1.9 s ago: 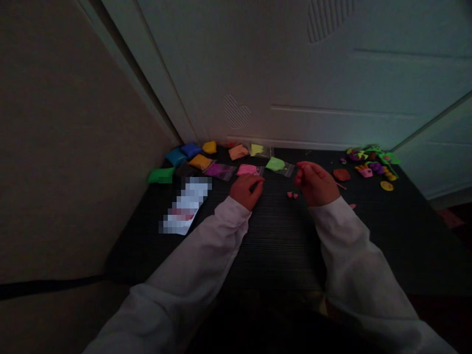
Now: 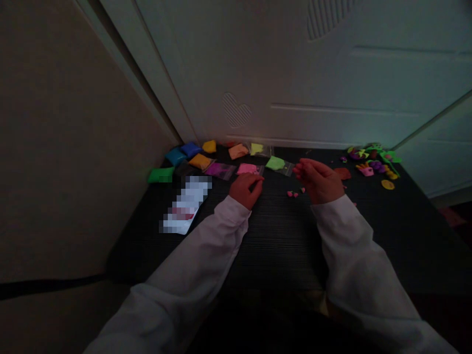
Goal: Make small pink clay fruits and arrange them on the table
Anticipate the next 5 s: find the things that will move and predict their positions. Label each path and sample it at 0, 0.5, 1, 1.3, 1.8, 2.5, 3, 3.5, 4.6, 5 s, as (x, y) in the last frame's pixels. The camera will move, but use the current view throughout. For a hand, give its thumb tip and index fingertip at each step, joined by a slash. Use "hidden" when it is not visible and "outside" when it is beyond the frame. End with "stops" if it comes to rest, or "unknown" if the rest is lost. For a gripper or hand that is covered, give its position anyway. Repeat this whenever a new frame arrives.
small pink clay piece: (302, 163) (301, 168) (306, 167) (320, 166) (330, 152) (330, 155) (323, 157) (326, 158) (273, 187) (271, 187)
left hand: (262, 183)/(264, 180) (261, 183)/(264, 180) (261, 183)/(264, 180) (261, 183)/(265, 180) (261, 182)/(263, 180) (261, 183)/(264, 180) (261, 183)/(264, 180) (261, 183)/(264, 180) (272, 186)/(274, 188) (272, 187)/(273, 183)
right hand: (304, 166)/(304, 161) (299, 171)/(303, 161) (307, 167)/(312, 171) (334, 154)/(317, 169) (338, 153)/(337, 149) (333, 154)/(331, 152) (323, 160)/(323, 155) (323, 160)/(327, 159) (274, 191)/(270, 184) (274, 192)/(269, 181)

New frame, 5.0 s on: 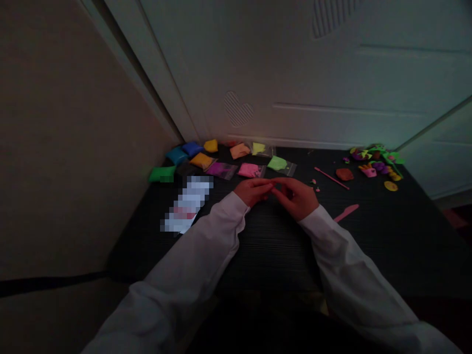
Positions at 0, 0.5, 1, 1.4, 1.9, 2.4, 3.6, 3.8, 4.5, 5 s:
small pink clay piece: (272, 187) (269, 185) (269, 186) (270, 187) (270, 190) (282, 222) (275, 225) (274, 231) (275, 223) (272, 231)
left hand: (273, 187)/(274, 184) (273, 186)/(269, 187) (272, 189)/(270, 185) (273, 187)/(270, 187) (270, 186)/(271, 189) (260, 169)/(267, 181) (264, 172)/(268, 181) stops
right hand: (275, 192)/(270, 182) (281, 188)/(276, 179) (281, 188)/(275, 181) (274, 194)/(270, 184) (274, 194)/(272, 191) (285, 225)/(283, 222) (285, 247)/(274, 229) (285, 250)/(274, 230) (285, 249)/(276, 224) (284, 254)/(273, 229)

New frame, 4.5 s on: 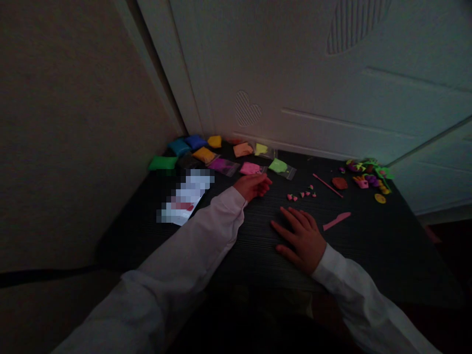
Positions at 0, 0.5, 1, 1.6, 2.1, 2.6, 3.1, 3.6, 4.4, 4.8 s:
small pink clay piece: (273, 223) (270, 230) (270, 228) (273, 222) (278, 211) (279, 213) (279, 213) (277, 215) (273, 214) (271, 219)
right hand: (281, 249)/(274, 224) (279, 253)/(271, 229) (279, 252)/(270, 227) (279, 247)/(271, 222) (281, 236)/(276, 213) (283, 231)/(281, 208) (282, 215)/(283, 214) (278, 226)/(278, 212) (277, 238)/(273, 214) (277, 243)/(272, 217)

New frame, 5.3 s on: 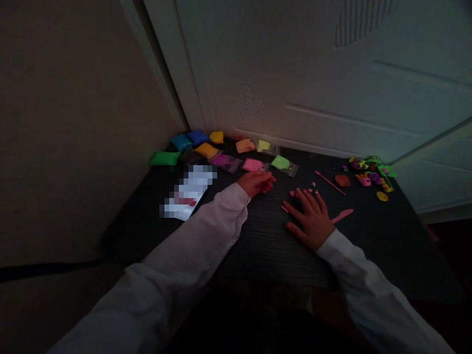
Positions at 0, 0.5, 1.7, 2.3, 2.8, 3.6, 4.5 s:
small pink clay piece: (284, 207) (281, 213) (265, 213) (270, 211) (274, 212) (269, 213) (278, 208)
right hand: (287, 227)/(283, 205) (288, 222)/(288, 205) (272, 237)/(264, 214) (274, 237)/(269, 212) (275, 232)/(272, 208) (275, 236)/(269, 211) (280, 215)/(283, 207)

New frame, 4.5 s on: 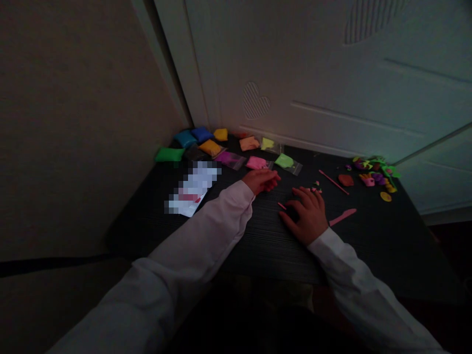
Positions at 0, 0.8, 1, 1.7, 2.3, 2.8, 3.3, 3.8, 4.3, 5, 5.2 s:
small pink clay piece: (282, 206) (280, 205) (278, 202) (277, 202) (274, 210) (278, 205) (278, 203) (271, 205) (271, 205) (271, 206) (276, 202)
right hand: (284, 213)/(287, 205) (279, 216)/(281, 199) (278, 221)/(279, 200) (277, 223)/(278, 200) (277, 223)/(279, 197) (276, 223)/(278, 200) (276, 224)/(278, 201) (273, 229)/(272, 204) (273, 228)/(272, 204) (273, 228)/(271, 204) (275, 224)/(275, 201)

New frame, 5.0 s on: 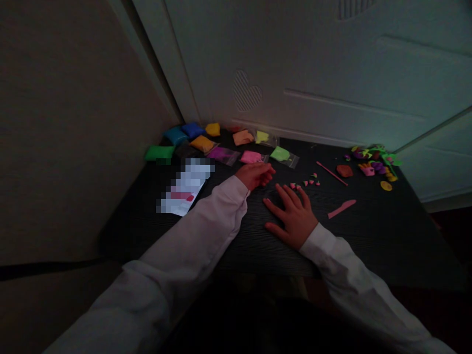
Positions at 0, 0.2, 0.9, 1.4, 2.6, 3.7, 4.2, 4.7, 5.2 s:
small pink clay piece: (266, 201) (271, 196) (276, 197) (265, 202) (274, 191) (271, 191) (274, 193) stops
pink plastic clay knife: (341, 208) (341, 208) (341, 208) (341, 208) (341, 208) (341, 208) (341, 208) (335, 224) (328, 238)
left hand: (271, 164)/(274, 172) (271, 164)/(274, 172) (271, 164)/(274, 172) (272, 164)/(274, 173) (265, 159)/(270, 168) (265, 160)/(270, 168) (266, 160)/(270, 167) (277, 191)/(279, 186) (272, 193)/(274, 192)
right hand: (269, 224)/(267, 199) (272, 219)/(271, 196) (275, 214)/(275, 192) (269, 225)/(266, 199) (272, 213)/(272, 188) (271, 215)/(270, 191) unknown

